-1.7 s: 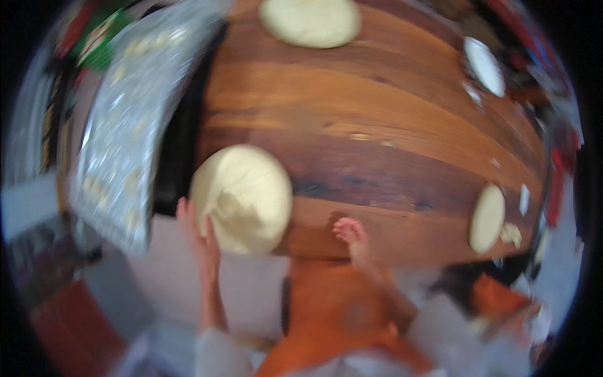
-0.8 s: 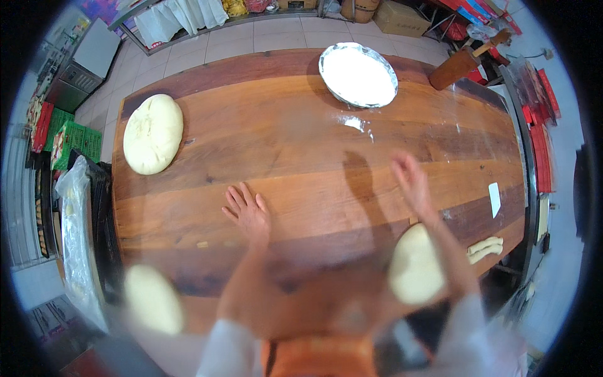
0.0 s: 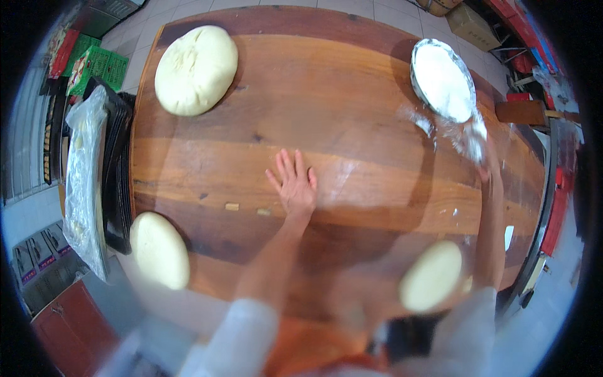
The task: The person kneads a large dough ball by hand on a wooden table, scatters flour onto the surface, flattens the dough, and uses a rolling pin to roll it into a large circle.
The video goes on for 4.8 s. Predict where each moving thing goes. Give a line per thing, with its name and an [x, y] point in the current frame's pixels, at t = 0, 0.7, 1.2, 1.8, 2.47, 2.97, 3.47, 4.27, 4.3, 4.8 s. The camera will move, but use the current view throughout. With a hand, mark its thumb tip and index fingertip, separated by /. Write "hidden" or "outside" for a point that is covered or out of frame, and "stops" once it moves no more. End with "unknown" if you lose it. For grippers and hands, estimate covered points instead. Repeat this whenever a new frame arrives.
large pale round dough: [432, 276] [432, 276] [432, 276] [432, 276] [432, 276] [440, 279] [433, 276] [387, 219] [379, 213] [360, 200]
left hand: [311, 170]/[297, 151] [220, 198]/[210, 185] [222, 199]/[211, 185] [215, 199]/[205, 185] [362, 237]/[376, 228] [438, 256]/[435, 241] [433, 252]/[431, 246] [338, 208]/[350, 198] [325, 204]/[331, 192] [381, 187]/[382, 155]
right hand: [471, 132]/[467, 126] [399, 234]/[401, 222] [414, 224]/[416, 214] [334, 222]/[343, 200] [441, 304]/[451, 300] [433, 285]/[444, 275] [437, 281]/[445, 273] [444, 241]/[451, 225] [444, 234]/[451, 218] [334, 192]/[327, 166]

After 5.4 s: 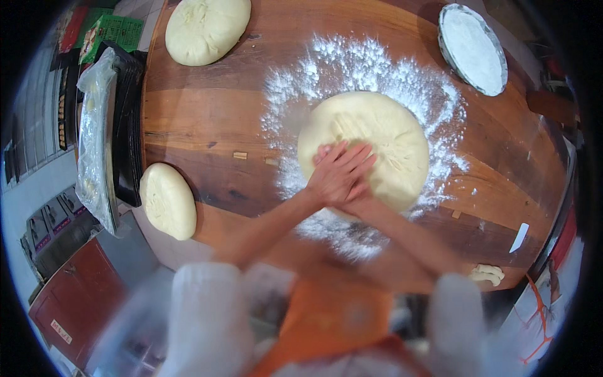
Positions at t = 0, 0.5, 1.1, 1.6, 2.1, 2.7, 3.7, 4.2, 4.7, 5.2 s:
left hand: [368, 185]/[380, 156] [351, 134]/[350, 98] [383, 98]/[379, 71] [387, 190]/[389, 158] [425, 171]/[428, 138] [417, 120]/[415, 92] [349, 152]/[340, 120] [354, 197]/[355, 172] [355, 223]/[360, 199] [390, 151]/[386, 118]
right hand: [325, 181]/[321, 155] [311, 158]/[308, 132] [345, 123]/[337, 95] [342, 180]/[339, 153] [382, 170]/[379, 143] [383, 131]/[382, 102] [385, 172]/[397, 145] [367, 196]/[373, 171] [365, 213]/[371, 190] [397, 181]/[414, 158]

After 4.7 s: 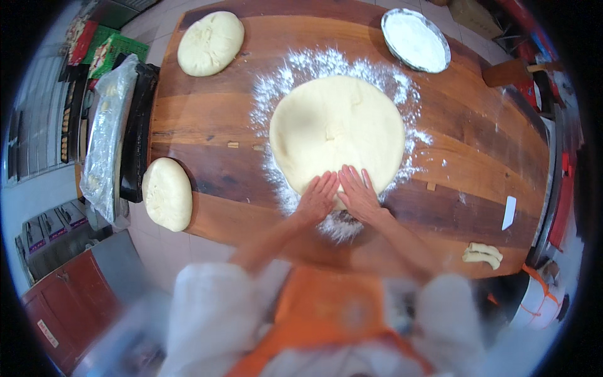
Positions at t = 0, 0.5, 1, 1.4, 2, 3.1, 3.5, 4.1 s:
left hand: [336, 201]/[338, 177] [359, 133]/[351, 106] [338, 143]/[333, 126] [333, 128]/[332, 109] [321, 125]/[313, 100] [309, 179]/[310, 160] [333, 206]/[336, 189] [421, 286]/[429, 276]
right hand: [344, 190]/[346, 168] [370, 161]/[382, 138] [345, 141]/[346, 122] [347, 123]/[348, 108] [353, 130]/[354, 108] [349, 193]/[354, 177] [371, 281]/[377, 275] [377, 362]/[378, 358]

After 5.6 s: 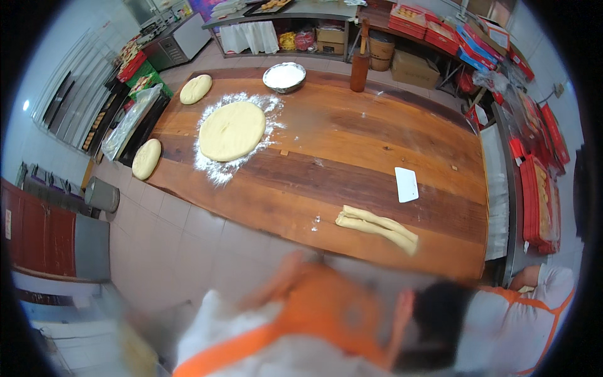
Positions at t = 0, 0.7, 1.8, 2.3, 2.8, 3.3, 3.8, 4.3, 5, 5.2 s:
large pale round dough: [232, 131] [232, 131] [232, 131] [232, 131] [232, 131] [232, 131] [232, 131] [232, 131] [239, 121] [241, 124]
metal bowl of flour: [285, 77] [285, 77] [285, 77] [285, 77] [285, 77] [285, 77] [310, 88] [332, 98] stops
wooden rolling pin: [359, 71] [359, 71] [399, 122] [352, 159] [249, 152] [243, 165] [235, 167] [240, 160] [253, 135] [266, 117]
left hand: [305, 265]/[302, 250] [303, 173]/[305, 163] [301, 176]/[305, 165] [293, 169]/[299, 157] [214, 128]/[215, 120] [214, 140]/[216, 132] [210, 139]/[213, 133] [211, 140]/[213, 137] [227, 110]/[225, 112] [236, 97]/[233, 100]
right hand: [403, 296]/[408, 289] [368, 127]/[359, 113] [401, 159]/[406, 158] [324, 175]/[333, 175] [262, 153]/[265, 146] [314, 107]/[317, 112] [337, 95]/[337, 98] [267, 148]/[269, 147] [279, 115]/[279, 121] [289, 100]/[292, 105]

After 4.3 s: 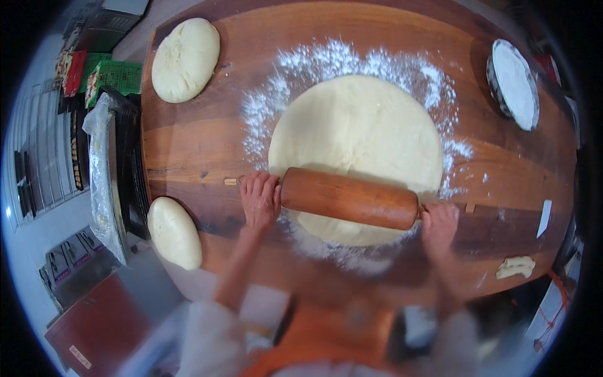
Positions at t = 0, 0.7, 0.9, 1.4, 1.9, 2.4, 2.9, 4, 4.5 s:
large pale round dough: [355, 159] [353, 151] [354, 151] [358, 151] [356, 152] [361, 147] [358, 153] stops
wooden rolling pin: [350, 199] [354, 125] [354, 70] [343, 193] [347, 267] [388, 84] [395, 213] [329, 53] [325, 239]
left hand: [277, 187]/[276, 177] [278, 97]/[275, 102] [282, 50]/[275, 59] [270, 175]/[265, 187] [286, 229]/[279, 240] [313, 57]/[301, 77] [329, 196]/[321, 209] [252, 55]/[245, 75] [260, 234]/[257, 245]
right hand: [436, 208]/[436, 202] [448, 121]/[441, 129] [448, 69]/[445, 78] [417, 187]/[416, 190] [420, 254]/[418, 260] [466, 84]/[467, 93] [461, 199]/[458, 208] [409, 42]/[419, 55] [389, 219]/[392, 230]

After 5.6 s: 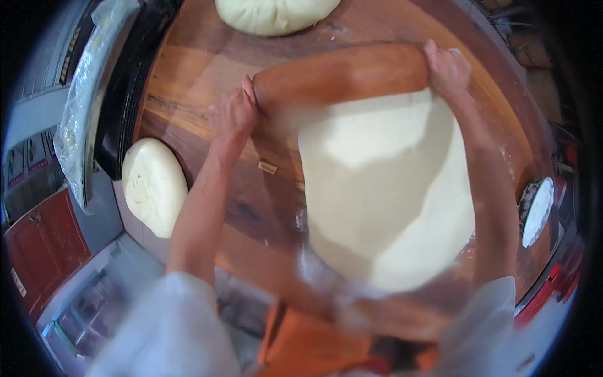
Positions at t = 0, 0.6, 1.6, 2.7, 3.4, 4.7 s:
large pale round dough: [386, 184] [393, 193] [405, 181] [406, 182] [424, 179] [434, 197]
wooden rolling pin: [341, 78] [397, 265] [424, 55] [361, 250] [496, 127] [467, 209]
left hand: [251, 88]/[245, 110] [334, 260]/[326, 270] [344, 23]/[324, 40] [332, 198]/[319, 196] [476, 61]/[456, 54] [472, 143]/[453, 138]
right hand: [428, 52]/[433, 65] [458, 245]/[455, 247] [489, 69]/[487, 82] [408, 286]/[402, 291] [516, 183]/[507, 189] [477, 256]/[469, 258]

